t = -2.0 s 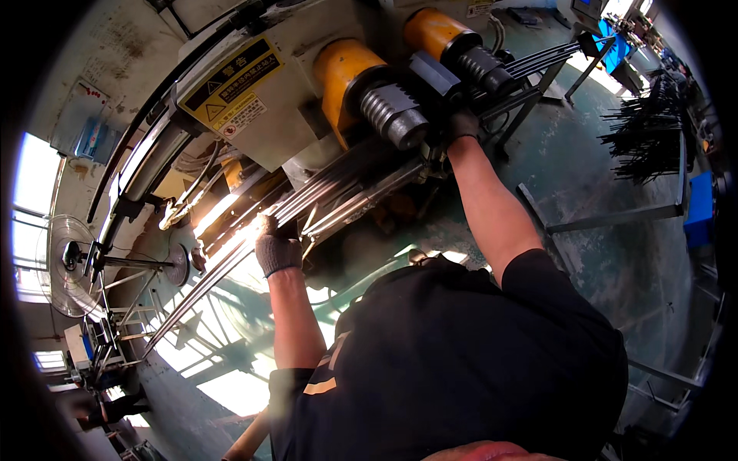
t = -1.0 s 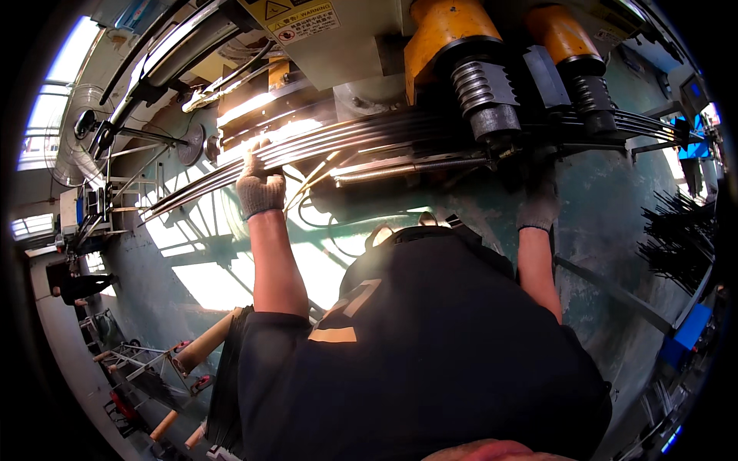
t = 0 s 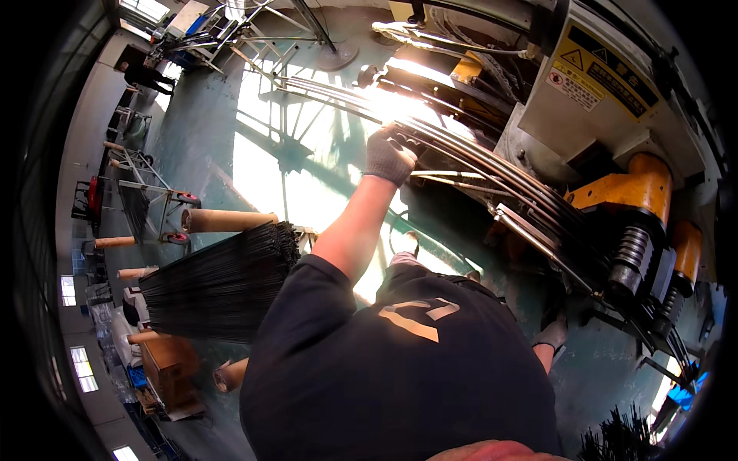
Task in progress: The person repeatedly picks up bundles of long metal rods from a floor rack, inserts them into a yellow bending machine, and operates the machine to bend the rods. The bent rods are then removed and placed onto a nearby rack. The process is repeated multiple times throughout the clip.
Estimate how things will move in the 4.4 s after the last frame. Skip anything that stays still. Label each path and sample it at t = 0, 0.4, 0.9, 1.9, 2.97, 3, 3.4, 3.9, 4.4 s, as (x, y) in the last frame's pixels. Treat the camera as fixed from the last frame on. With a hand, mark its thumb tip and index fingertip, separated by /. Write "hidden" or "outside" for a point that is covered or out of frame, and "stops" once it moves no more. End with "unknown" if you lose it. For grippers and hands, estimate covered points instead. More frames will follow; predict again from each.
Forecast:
bundle of black metal rods: (496, 171) (431, 133) (403, 118) (493, 170) (544, 188) (544, 188) (544, 188) (561, 172) (591, 128)
left hand: (392, 122)/(404, 119) (285, 86)/(303, 79) (284, 75)/(301, 72) (266, 89)/(285, 87) (419, 201)/(424, 204) (420, 207)/(425, 208) (406, 179)/(413, 184) (415, 80)/(448, 87) unknown
right hand: (565, 310)/(559, 308) (512, 319)/(505, 323) (505, 318)/(497, 325) (496, 302)/(500, 305) (504, 343)/(500, 349) (503, 345)/(499, 352) (564, 319)/(565, 317) (640, 311)/(637, 297) (646, 273)/(647, 268)

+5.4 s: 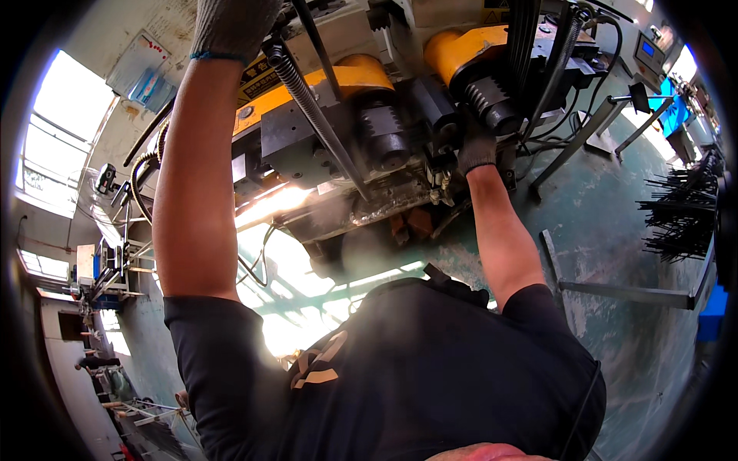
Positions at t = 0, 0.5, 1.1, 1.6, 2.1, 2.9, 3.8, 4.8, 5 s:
bundle of black metal rods: (327, 69) (325, 75) (322, 87) (323, 108) (323, 112) (347, 111) (374, 356) hidden hidden
left hand: outside outside outside outside outside (260, 25)/(257, 23) outside unknown
right hand: (465, 107)/(463, 105) (464, 109)/(463, 107) (464, 108)/(467, 104) (458, 133)/(453, 124) (457, 130)/(448, 128) (448, 129)/(445, 121) (311, 302)/(309, 300) unknown

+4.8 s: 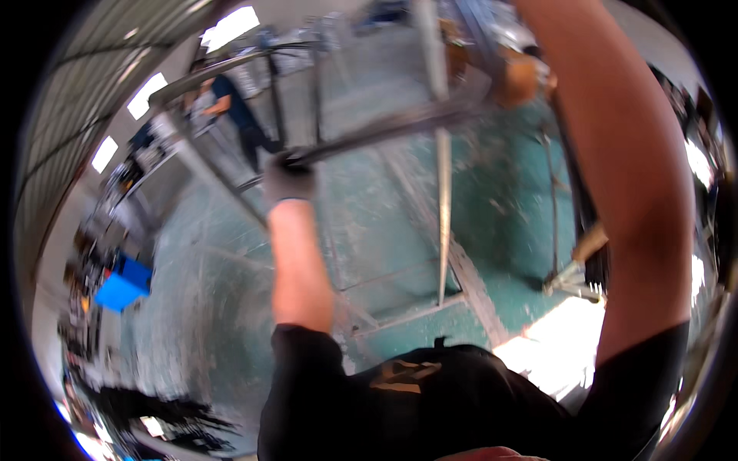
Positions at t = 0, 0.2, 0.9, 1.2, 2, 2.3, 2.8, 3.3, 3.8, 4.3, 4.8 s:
bundle of black metal rods: hidden hidden hidden hidden (590, 214) (600, 214) (603, 266) (632, 336) (645, 425) hidden hidden
left hand: (301, 159)/(297, 155) (222, 198)/(229, 189) (515, 235)/(517, 238) (554, 233)/(554, 235) (600, 224)/(598, 226) (609, 239)/(606, 244) (611, 251)/(613, 256) (663, 283)/(664, 285) (700, 318)/(701, 326) (692, 369)/(689, 376) unknown
right hand: (390, 15)/(392, 11) (280, 169)/(280, 155) (588, 252)/(609, 254) (594, 252)/(596, 252) (599, 247)/(600, 252) (610, 265)/(611, 280) (599, 387)/(599, 395) outside outside unknown

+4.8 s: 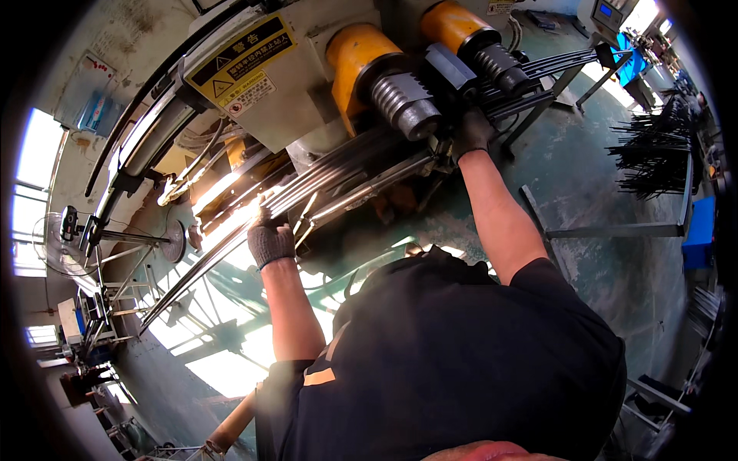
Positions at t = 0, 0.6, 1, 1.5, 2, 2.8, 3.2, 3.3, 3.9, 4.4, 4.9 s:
bundle of black metal rods: (340, 165) (335, 160) (328, 156) (306, 170) (193, 257) (154, 293) (162, 289) (163, 285) (229, 222) (312, 167) (312, 167)
left hand: (273, 216)/(264, 194) (260, 221)/(249, 201) (227, 222)/(233, 211) (269, 199)/(278, 191) (166, 292)/(169, 278) (156, 306)/(156, 302) (170, 298)/(166, 297) (167, 298)/(165, 295) (150, 311)/(157, 300) (286, 273)/(276, 262) (267, 254)/(275, 253)
right hand: (465, 95)/(455, 96) (474, 107)/(464, 104) (494, 144)/(484, 138) (465, 166)/(463, 164) (465, 221)/(465, 229) (422, 238)/(425, 248) (418, 249)/(421, 257) (421, 247)/(422, 255) (439, 261)/(439, 261) (438, 198)/(439, 195) (451, 230)/(453, 232)

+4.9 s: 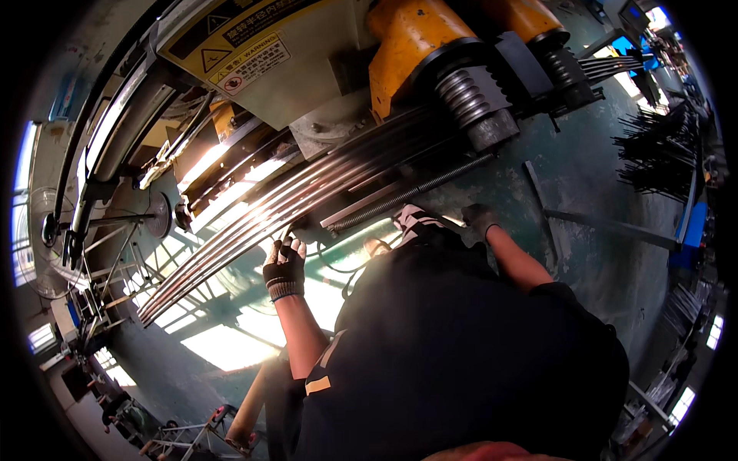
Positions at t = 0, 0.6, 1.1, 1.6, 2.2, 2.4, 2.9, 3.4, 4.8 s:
bundle of black metal rods: (340, 171) (340, 171) (368, 145) (372, 100) (458, 4) (465, 6) (457, 3) (461, 23) (435, 71)
left hand: (270, 246)/(280, 243) (234, 258)/(243, 244) (158, 270)/(164, 236) unknown
right hand: (465, 213)/(467, 215) (526, 135)/(521, 123) (526, 95)/(514, 86) (519, 64)/(507, 60) (513, 67)/(509, 65) (515, 65)/(508, 62) (511, 65)/(509, 64) (508, 65)/(511, 63) (506, 83)/(490, 74)

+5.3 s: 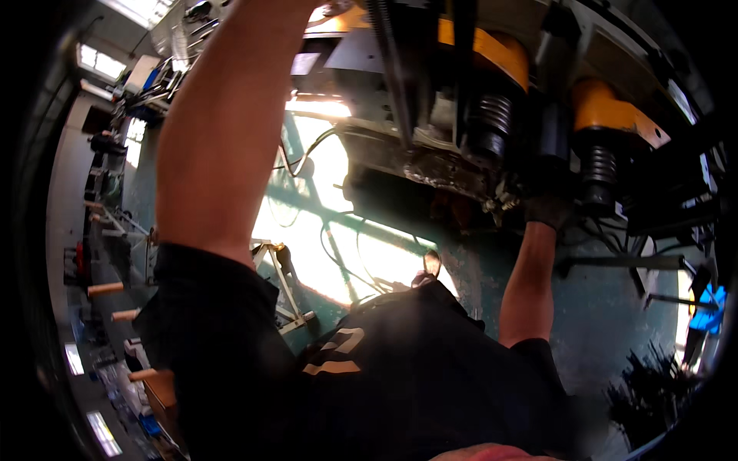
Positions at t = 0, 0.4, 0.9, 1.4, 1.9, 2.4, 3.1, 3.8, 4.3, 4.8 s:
bundle of black metal rods: (464, 81) (471, 256) (348, 384) outside hidden hidden hidden hidden hidden hidden
bundle of black metal rods: hidden hidden hidden hidden hidden hidden (219, 334) (206, 332) (249, 333) (272, 318)
left hand: outside (203, 168)/(206, 156) outside outside outside outside (256, 397)/(257, 394) (233, 353)/(237, 352) (229, 326)/(233, 323) (204, 308)/(203, 304)
right hand: (539, 170)/(548, 162) (543, 220)/(552, 207) (343, 246)/(340, 238) (198, 442)/(184, 427) outside (261, 357)/(247, 342) (243, 316)/(245, 311) (224, 324)/(235, 314) (327, 319)/(332, 316) (485, 306)/(490, 297)

